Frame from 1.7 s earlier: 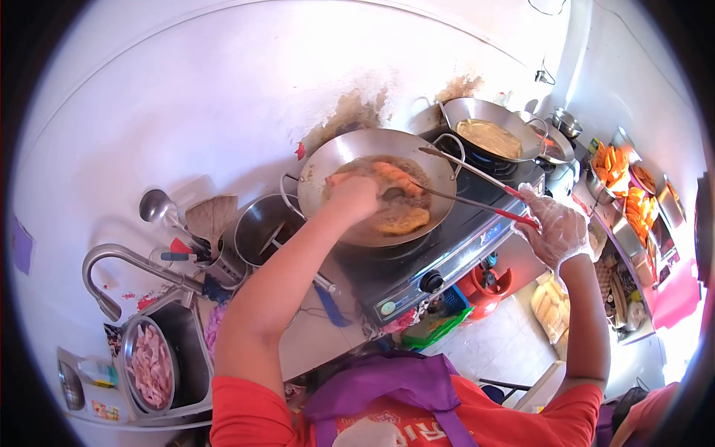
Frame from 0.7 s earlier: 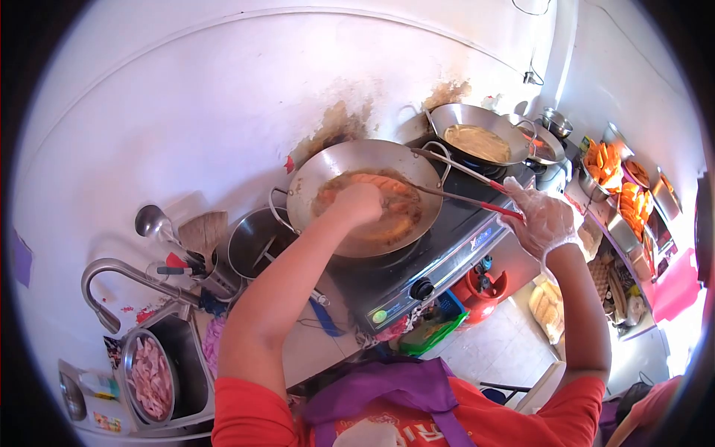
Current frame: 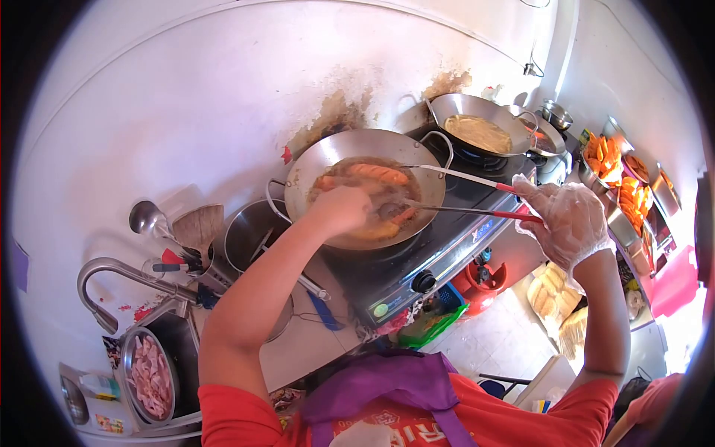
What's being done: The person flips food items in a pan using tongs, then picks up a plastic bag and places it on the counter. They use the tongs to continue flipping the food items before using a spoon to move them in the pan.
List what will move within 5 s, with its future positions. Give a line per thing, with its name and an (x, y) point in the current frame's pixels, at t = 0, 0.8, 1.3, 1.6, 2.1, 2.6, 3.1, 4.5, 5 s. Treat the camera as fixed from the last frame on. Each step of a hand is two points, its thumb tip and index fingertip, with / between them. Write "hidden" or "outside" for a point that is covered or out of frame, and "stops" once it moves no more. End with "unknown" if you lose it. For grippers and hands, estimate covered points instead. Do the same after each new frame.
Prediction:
red-handled metal tongs: (471, 196) (453, 174) (445, 176) (444, 174) (442, 172) (439, 175) (430, 177) (407, 185) (405, 176)
metal spoon: (381, 210) (384, 211) (378, 212) (381, 212) (381, 212) (383, 212) (381, 208) (301, 184) (305, 183)
short orange sausage: (402, 216) (400, 213) (395, 214) (394, 214) (396, 214) (397, 215) (396, 213) (343, 205) (343, 205)
left hand: (361, 211)/(363, 212) (365, 214)/(371, 214) (362, 214)/(363, 216) (361, 215)/(363, 217) (363, 214)/(367, 216) (364, 215)/(366, 217) (361, 213)/(368, 212) (289, 202)/(290, 201) (316, 176)/(312, 175)
right hand: (529, 223)/(524, 181) (508, 161)/(495, 141) (493, 152)/(484, 142) (489, 149)/(480, 142) (496, 151)/(476, 137) (497, 161)/(470, 136) (479, 158)/(468, 143) (448, 215)/(446, 178) (450, 173)/(432, 151)

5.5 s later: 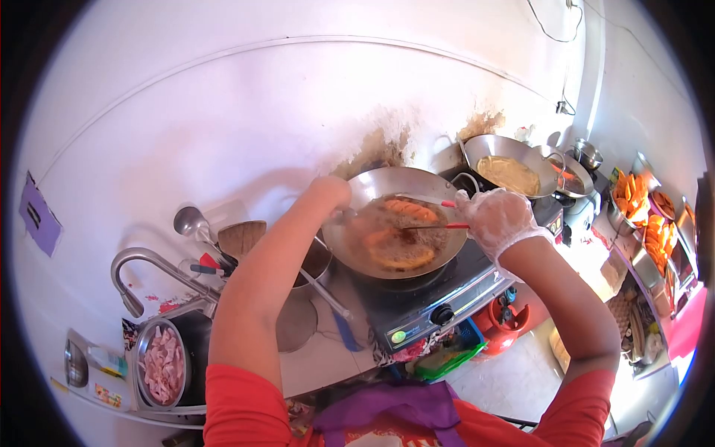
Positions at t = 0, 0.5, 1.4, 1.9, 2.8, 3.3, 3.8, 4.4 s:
red-handled metal tongs: (439, 215) (437, 217) (449, 216) (458, 225) (452, 230) (445, 225) (417, 210) (402, 202)
metal spoon: (345, 212) (351, 208) (352, 234) (357, 230) (359, 228) (361, 224) hidden hidden
short orange sausage: (378, 238) (378, 238) (394, 248) stops
flat orange meat slice: (357, 226) (360, 230) (374, 234) (380, 225) (380, 223) (377, 217) (368, 209) (367, 206)
left hand: (337, 209)/(332, 212) (345, 203)/(343, 203) (350, 227)/(347, 235) (351, 223)/(350, 231) (352, 223)/(351, 230) (354, 221)/(355, 228) (351, 215)/(348, 225) (357, 212)/(357, 220)
right hand: (479, 217)/(468, 197) (478, 228)/(468, 201) (488, 234)/(482, 200) (505, 246)/(496, 211) (502, 255)/(487, 215) (483, 250)/(475, 215) (461, 226)/(448, 200) (443, 217)/(428, 190)

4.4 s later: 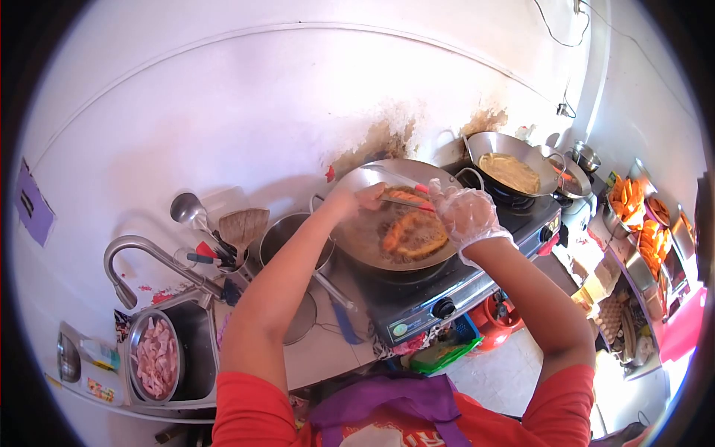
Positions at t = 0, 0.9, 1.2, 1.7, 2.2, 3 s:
red-handled metal tongs: (411, 193) (441, 197) (441, 189) (446, 189) (417, 213) (300, 273)
metal spoon: hidden (351, 215) (347, 215) (342, 212) (265, 262) (279, 260)
left hand: (362, 203)/(362, 211) (331, 217)/(333, 217) (328, 225)/(330, 223) (322, 236)/(326, 226) (247, 293)/(252, 272) (263, 280)/(267, 270)
right hand: (451, 210)/(437, 183) (491, 208)/(476, 183) (479, 201)/(465, 176) (480, 212)/(476, 182) (463, 254)/(469, 209) (302, 284)/(319, 267)

